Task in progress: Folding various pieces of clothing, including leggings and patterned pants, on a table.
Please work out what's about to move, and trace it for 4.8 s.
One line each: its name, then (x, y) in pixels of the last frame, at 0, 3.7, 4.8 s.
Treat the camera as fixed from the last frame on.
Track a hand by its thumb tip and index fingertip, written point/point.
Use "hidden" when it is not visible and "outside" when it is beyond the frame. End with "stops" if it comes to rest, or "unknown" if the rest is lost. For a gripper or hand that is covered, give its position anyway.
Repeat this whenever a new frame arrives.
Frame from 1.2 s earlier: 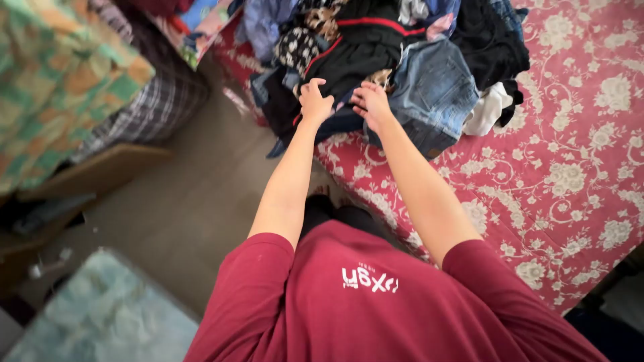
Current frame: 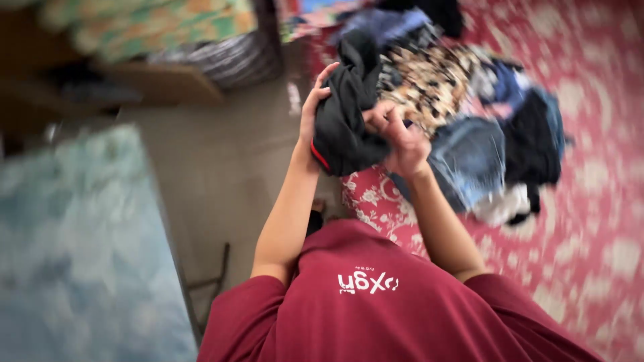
black leggings with red stripe: (347, 111) outside (86, 278)
left hand: (327, 91)/(339, 63) outside outside
right hand: (366, 160)/(363, 112) outside (13, 126)/(8, 113)

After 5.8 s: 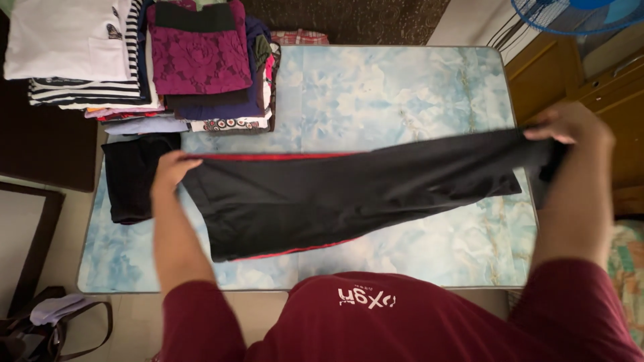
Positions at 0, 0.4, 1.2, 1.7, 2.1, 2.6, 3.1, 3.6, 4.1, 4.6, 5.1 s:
black leggings with red stripe: (347, 196) (337, 170) (327, 152) (327, 162) (328, 158) (319, 171) (313, 178) (330, 155) (331, 142) (332, 146) (333, 136)
left hand: (199, 162)/(192, 157) (240, 173)/(211, 167) (201, 187)/(197, 195) (196, 189)/(191, 193) (169, 173)/(172, 176) (196, 222)/(176, 215) (161, 208)/(151, 205) (173, 155)/(165, 163) (177, 140)/(172, 148) (214, 157)/(188, 155) (323, 160)/(323, 157)
right hand: (527, 135)/(540, 121) (449, 142)/(465, 124) (485, 153)/(482, 152) (509, 171)/(520, 173) (524, 159)/(533, 149) (495, 204)/(508, 206) (545, 170)/(561, 161) (513, 109)/(512, 110) (487, 76)/(487, 77) (436, 104)/(454, 115) (449, 98)/(446, 99)

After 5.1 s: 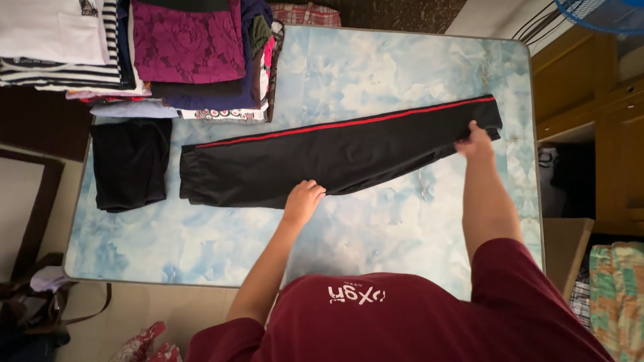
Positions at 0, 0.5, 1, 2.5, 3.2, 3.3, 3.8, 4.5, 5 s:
black leggings with red stripe: (337, 159) (335, 157) (336, 157) (338, 199) (372, 209) (372, 213) (339, 208) (344, 215) (378, 180)
left hand: (323, 194)/(322, 191) (322, 203)/(321, 196) (318, 197)/(316, 190) (271, 167)/(261, 154) (307, 193)/(287, 179) (315, 197)/(300, 183) (311, 186)/(304, 186) (346, 193)/(338, 162) (359, 168)/(358, 139)
right hand: (470, 119)/(468, 118) (474, 125)/(483, 129) (472, 127)/(479, 130) (353, 199)/(364, 177) (449, 196)/(460, 193) (440, 184)/(447, 181) (304, 236)/(309, 210) (365, 217)/(377, 210) (407, 173)/(410, 159)

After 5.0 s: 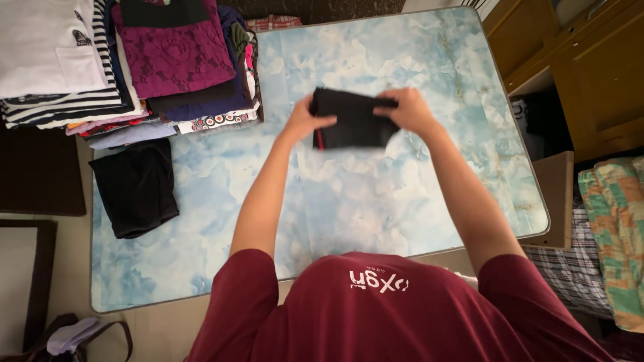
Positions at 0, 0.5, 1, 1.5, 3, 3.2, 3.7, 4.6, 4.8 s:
black leggings with red stripe: (352, 121) (350, 152) (354, 175) (308, 177) (155, 177) (149, 175) (141, 199) stops
left hand: (335, 123)/(328, 99) (313, 185)/(324, 178) (340, 174)/(315, 163) (283, 175)/(290, 170) (136, 196)/(132, 197) (133, 199)/(131, 200) (241, 201)/(241, 185) outside outside
right hand: (377, 114)/(377, 102) (375, 191)/(358, 183) (369, 165)/(389, 154) (325, 147)/(320, 147) (181, 185)/(192, 165) (181, 182)/(191, 159) (272, 193)/(275, 183) outside outside

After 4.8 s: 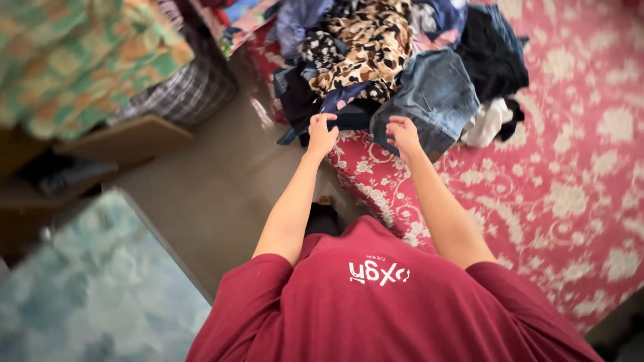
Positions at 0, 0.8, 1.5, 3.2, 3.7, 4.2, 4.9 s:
brown camouflage pants: (368, 52) (365, 69) (292, 120) outside outside outside outside
left hand: (335, 129)/(334, 117) (353, 124)/(346, 118) (312, 104)/(322, 96) unknown
right hand: (388, 126)/(390, 120) (372, 129)/(389, 115) (349, 138)/(346, 121) unknown

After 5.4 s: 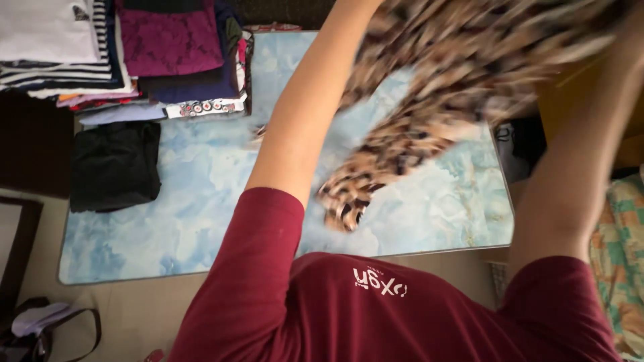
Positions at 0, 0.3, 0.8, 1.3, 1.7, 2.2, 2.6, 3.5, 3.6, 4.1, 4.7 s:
brown camouflage pants: (448, 85) (404, 109) (350, 138) (348, 140) (340, 133) (338, 129) (337, 169) (324, 176) (323, 177) (336, 172) (329, 172)

